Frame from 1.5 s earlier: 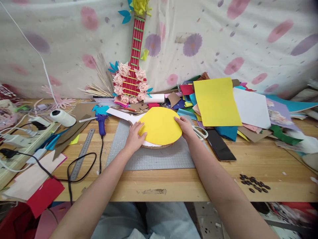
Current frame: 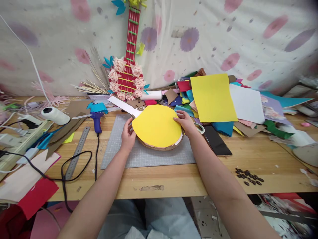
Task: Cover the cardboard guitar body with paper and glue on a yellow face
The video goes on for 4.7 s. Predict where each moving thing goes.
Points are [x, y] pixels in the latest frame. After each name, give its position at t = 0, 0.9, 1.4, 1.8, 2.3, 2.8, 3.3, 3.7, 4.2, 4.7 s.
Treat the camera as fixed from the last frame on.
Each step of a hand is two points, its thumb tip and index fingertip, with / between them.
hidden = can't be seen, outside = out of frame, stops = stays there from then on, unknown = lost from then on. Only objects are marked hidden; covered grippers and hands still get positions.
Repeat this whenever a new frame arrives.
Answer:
yellow oval paper cutout: [157, 126] [152, 127] [153, 128] [153, 128] [153, 128] [152, 128] [152, 127] [153, 125] [143, 107] [150, 115]
left hand: [137, 128]/[132, 118] [137, 128]/[127, 117] [138, 129]/[127, 117] [137, 130]/[127, 117] [136, 131]/[127, 118] [137, 132]/[125, 118] [134, 128]/[127, 120] [135, 129]/[127, 119] [127, 94]/[123, 95] unknown
right hand: [173, 118]/[176, 112] [168, 117]/[174, 120] [169, 119]/[173, 117] [170, 120]/[172, 112] [171, 120]/[171, 113] [168, 120]/[166, 107] [166, 114]/[163, 111] [159, 120]/[157, 114] [149, 114]/[148, 110] [165, 108]/[165, 105]

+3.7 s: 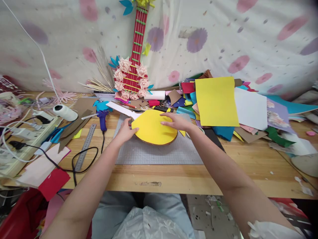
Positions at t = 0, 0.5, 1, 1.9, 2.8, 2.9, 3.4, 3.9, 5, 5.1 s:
yellow oval paper cutout: [155, 127] [146, 110] [152, 117] [155, 129] [155, 129] [155, 129] [155, 129] [155, 129] [158, 95] [155, 115]
left hand: [137, 129]/[131, 120] [131, 98]/[127, 98] unknown
right hand: [161, 123]/[159, 116] [151, 117]/[151, 113] [167, 111]/[167, 109] [171, 118]/[168, 115] [170, 118]/[169, 115] [170, 118]/[169, 116] [170, 118]/[168, 116] [172, 119]/[169, 120] [166, 115]/[163, 114] [159, 132]/[156, 133]

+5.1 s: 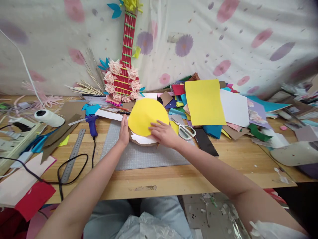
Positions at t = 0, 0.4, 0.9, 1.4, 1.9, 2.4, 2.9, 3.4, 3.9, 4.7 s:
yellow oval paper cutout: [148, 118] [151, 121] [150, 123] [150, 125] [149, 128] [146, 130] stops
left hand: [126, 120]/[125, 113] [140, 129]/[139, 121] [135, 128]/[135, 119] [133, 129]/[134, 120] [130, 127]/[123, 116] [126, 133]/[113, 118] [154, 133]/[151, 120] stops
right hand: [152, 134]/[150, 135] [157, 127]/[155, 124] [164, 118]/[167, 114] [165, 125]/[168, 116] [164, 128]/[167, 116] [162, 133]/[160, 118] [161, 133]/[158, 117] [163, 123]/[160, 120] [163, 123]/[159, 121] [163, 124]/[161, 119]

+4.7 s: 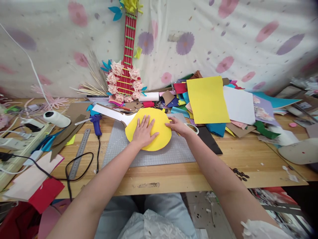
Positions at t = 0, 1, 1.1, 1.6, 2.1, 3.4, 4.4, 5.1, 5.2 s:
blue hot glue gun: [96, 123] [96, 123] [96, 123] [96, 123] [96, 123] [96, 123] [95, 122] [116, 106] [136, 109]
right hand: [165, 123]/[163, 118] [156, 131]/[156, 122] [158, 131]/[157, 122] [160, 129]/[157, 122] [158, 118]/[155, 115] [147, 110]/[146, 108] [164, 116]/[167, 114] [137, 121]/[136, 117] [132, 121]/[131, 116]

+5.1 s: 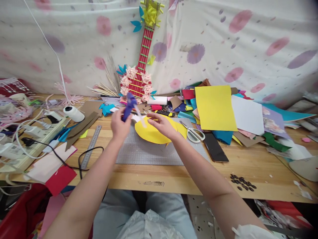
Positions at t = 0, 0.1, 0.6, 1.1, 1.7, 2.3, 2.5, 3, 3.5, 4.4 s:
cardboard guitar body with white top: [155, 131] [155, 131] [154, 130] [151, 127] [148, 123] stops
yellow oval paper cutout: [156, 129] [156, 129] [156, 129] [156, 129] [155, 120] [114, 95] [106, 93] [118, 117] stops
blue hot glue gun: [130, 105] [148, 109] [187, 113] [185, 116] [185, 119] [179, 116] [175, 114] [166, 115] [163, 116] [162, 117]
left hand: [129, 115]/[125, 108] [145, 119]/[143, 112] [130, 121]/[138, 110] [125, 126]/[128, 110] [151, 140]/[153, 124] [98, 100]/[101, 102] [95, 102]/[95, 101] [139, 116]/[138, 115] [145, 118]/[144, 120] [146, 120]/[145, 122]
right hand: [148, 120]/[147, 116] [144, 119]/[143, 115] [185, 113]/[183, 112] [182, 117]/[181, 118] [180, 118]/[180, 122] [175, 118]/[175, 120] [172, 119]/[171, 122] [162, 119]/[164, 123] [158, 120]/[161, 123] [157, 122]/[162, 123]

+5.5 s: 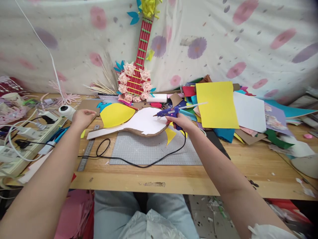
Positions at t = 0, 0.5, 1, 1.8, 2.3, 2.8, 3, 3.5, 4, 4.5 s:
blue hot glue gun: [169, 114] [170, 114] [169, 114] [171, 105] [147, 104] [143, 106] [145, 104] [158, 100] [148, 101] [159, 99]
right hand: [166, 117]/[168, 120] [166, 117]/[168, 119] [166, 117]/[167, 120] [166, 110]/[168, 112] [142, 109]/[148, 111] [138, 112]/[144, 112] [140, 108]/[146, 111] [153, 103]/[158, 108] [143, 107]/[150, 109] [155, 102]/[160, 106]

